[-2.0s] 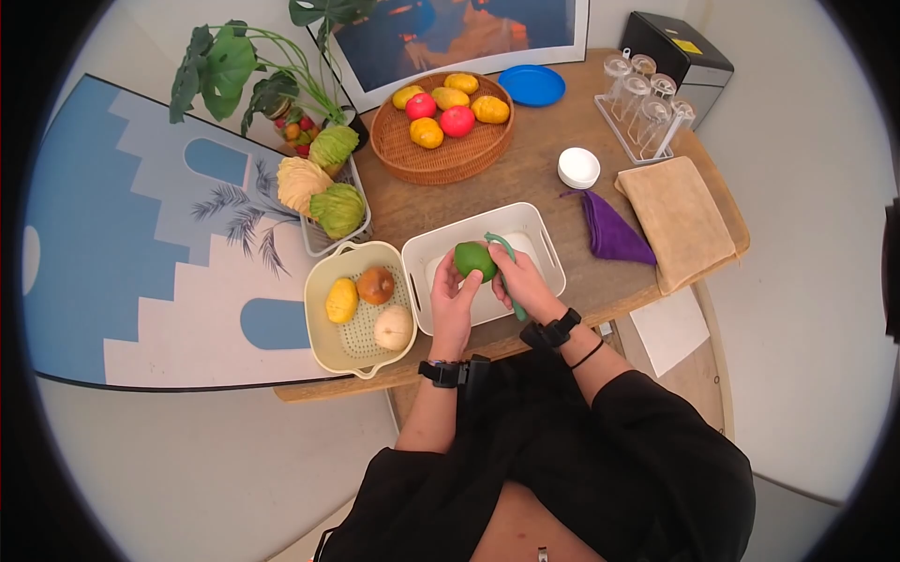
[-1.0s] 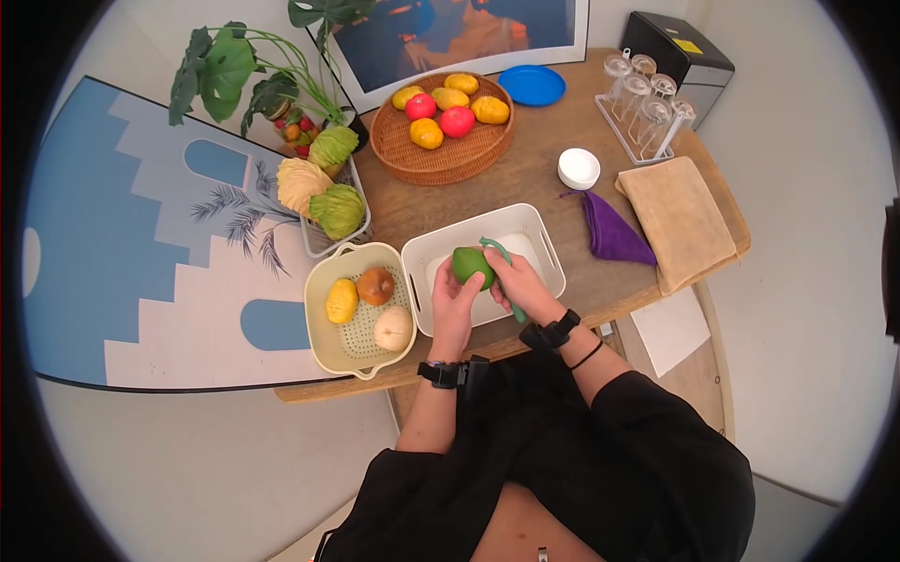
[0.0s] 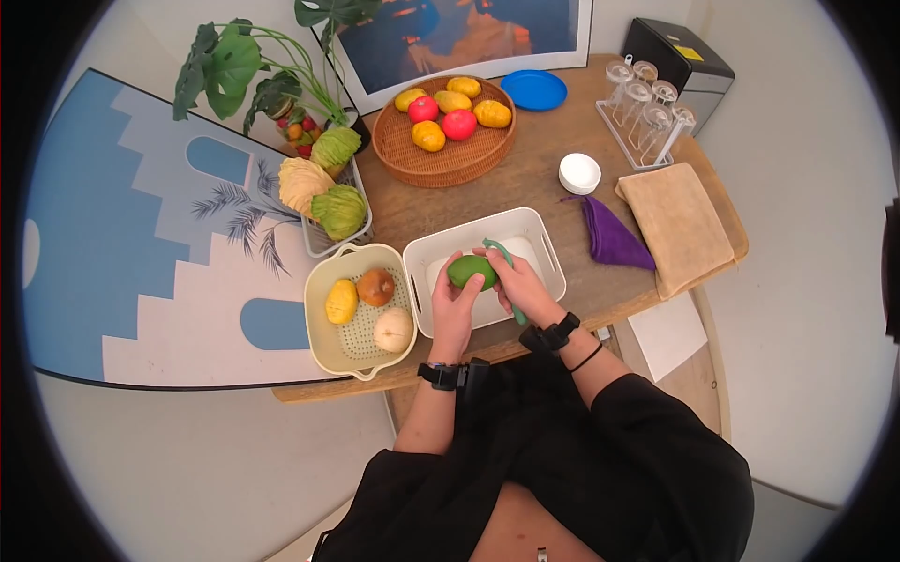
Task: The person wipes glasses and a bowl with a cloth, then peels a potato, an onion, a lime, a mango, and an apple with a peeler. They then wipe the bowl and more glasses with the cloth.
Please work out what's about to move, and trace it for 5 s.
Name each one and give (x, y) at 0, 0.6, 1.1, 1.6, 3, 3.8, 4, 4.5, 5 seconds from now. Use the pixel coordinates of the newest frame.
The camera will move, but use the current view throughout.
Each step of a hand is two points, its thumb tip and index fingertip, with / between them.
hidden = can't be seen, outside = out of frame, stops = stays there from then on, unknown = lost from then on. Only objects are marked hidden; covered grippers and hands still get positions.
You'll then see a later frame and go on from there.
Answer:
left hand: (479, 276)/(464, 254) (473, 270)/(463, 255) (464, 268)/(459, 254) (458, 267)/(460, 256) (460, 268)/(464, 258) (459, 266)/(466, 260) (456, 267)/(462, 258) (461, 268)/(466, 259) (472, 274)/(449, 254)

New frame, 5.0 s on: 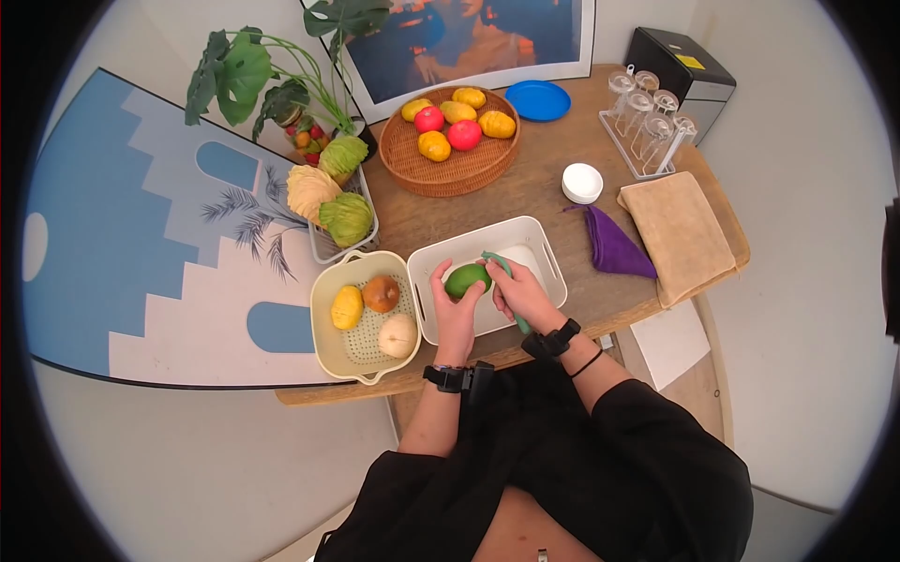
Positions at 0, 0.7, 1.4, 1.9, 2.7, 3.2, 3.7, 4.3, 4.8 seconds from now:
green lime: (468, 280) (485, 288) (486, 288) (371, 329) (363, 343) stops
green peeler: (502, 264) (505, 262) (507, 261) (504, 262) (512, 257) (534, 251) (532, 256) stops
yellow mango: (435, 145) (435, 145) (435, 145) (435, 145) (435, 145) (435, 145) (424, 146) (427, 155) (454, 133)
left hand: (476, 282)/(453, 262) (498, 298)/(483, 270) (502, 305)/(483, 271) (391, 332)/(359, 313) (462, 282)/(444, 248) (459, 154)/(445, 129) (449, 156)/(433, 134) (441, 163)/(430, 143) (472, 135)/(451, 115)
right hand: (491, 263)/(477, 268) (494, 262)/(480, 264) (495, 260)/(480, 263) (493, 262)/(479, 265) (506, 256)/(489, 258) (524, 253)/(504, 261) (520, 259)/(502, 264) stops

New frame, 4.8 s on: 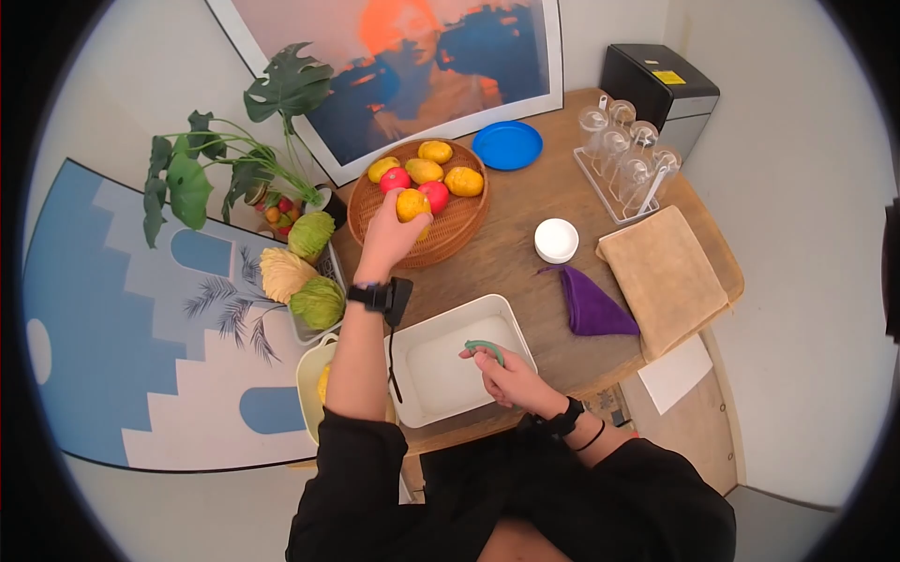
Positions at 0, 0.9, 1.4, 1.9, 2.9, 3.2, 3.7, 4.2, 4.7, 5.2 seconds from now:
green peeler: (491, 348) (465, 362) (453, 390) (450, 379) (459, 367) (453, 400) (458, 362) (461, 372) (458, 379) (466, 348)
yellow mango: (412, 209) (440, 355) (436, 355) (442, 354) (443, 358) (445, 356) (450, 372) (447, 357) (447, 364) (450, 371)
left hand: (425, 218)/(403, 195) (413, 356)/(440, 349) (406, 357)/(434, 350) (413, 356)/(439, 345) (419, 363)/(440, 348) (415, 361)/(442, 351) (421, 367)/(444, 352) (413, 363)/(443, 351) (413, 363)/(442, 355) (419, 367)/(451, 359)
right hand: (477, 355)/(462, 359) (454, 372)/(452, 347) (445, 401)/(444, 356) (444, 387)/(438, 348) (449, 380)/(443, 348) (450, 407)/(440, 363) (445, 375)/(438, 348) (452, 385)/(445, 345) (455, 388)/(446, 346) (461, 365)/(453, 343)

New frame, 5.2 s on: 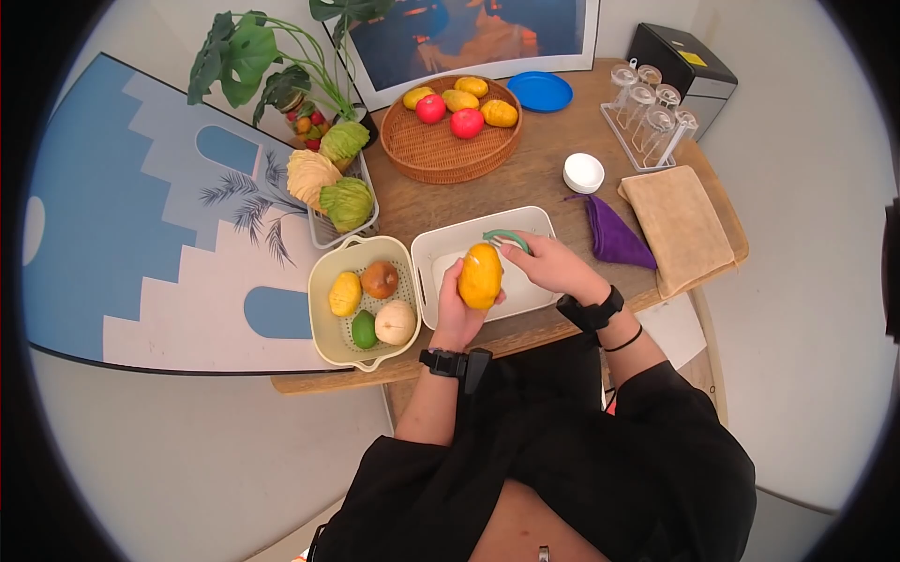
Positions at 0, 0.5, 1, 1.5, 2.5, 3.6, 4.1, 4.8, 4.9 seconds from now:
green peeler: (509, 237) (493, 275) (508, 246) (491, 287) (505, 262) (510, 238) (487, 292) (512, 233) (514, 233)
right hand: (504, 252)/(495, 234) (491, 286)/(487, 238) (503, 260)/(491, 253) (490, 294)/(486, 245) (499, 274)/(499, 232) (505, 252)/(497, 231) (491, 299)/(485, 252) (507, 247)/(502, 220) (506, 251)/(502, 221)

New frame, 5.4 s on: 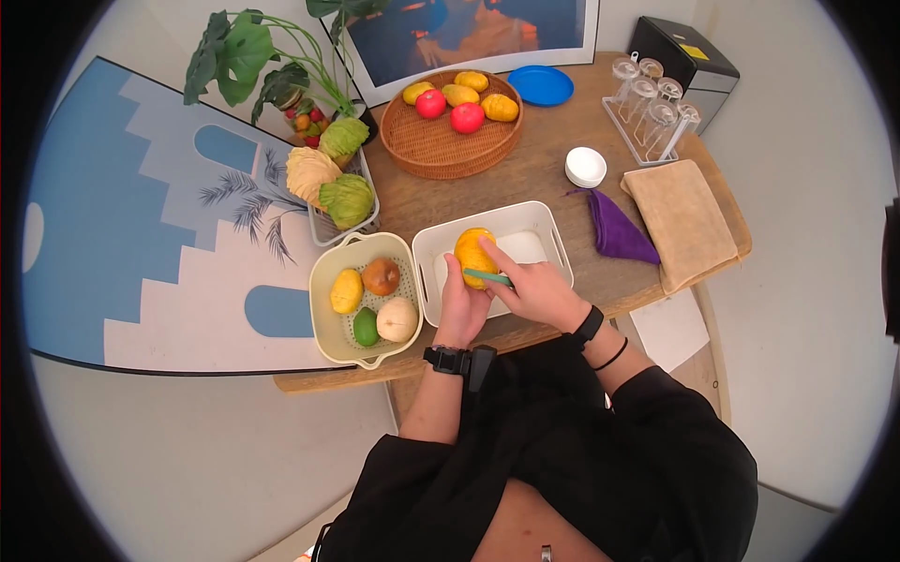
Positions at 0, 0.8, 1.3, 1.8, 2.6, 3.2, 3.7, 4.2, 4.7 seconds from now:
green peeler: (491, 277) (511, 242) (499, 270) (509, 232) (499, 265) (518, 224) (491, 286) (516, 223) (489, 285)
right hand: (492, 286)/(485, 237) (503, 259)/(498, 220) (495, 281)/(491, 232) (504, 248)/(494, 224) (496, 278)/(491, 230) (511, 243)/(507, 221) (490, 294)/(483, 243) (507, 240)/(510, 215) (492, 293)/(484, 242)

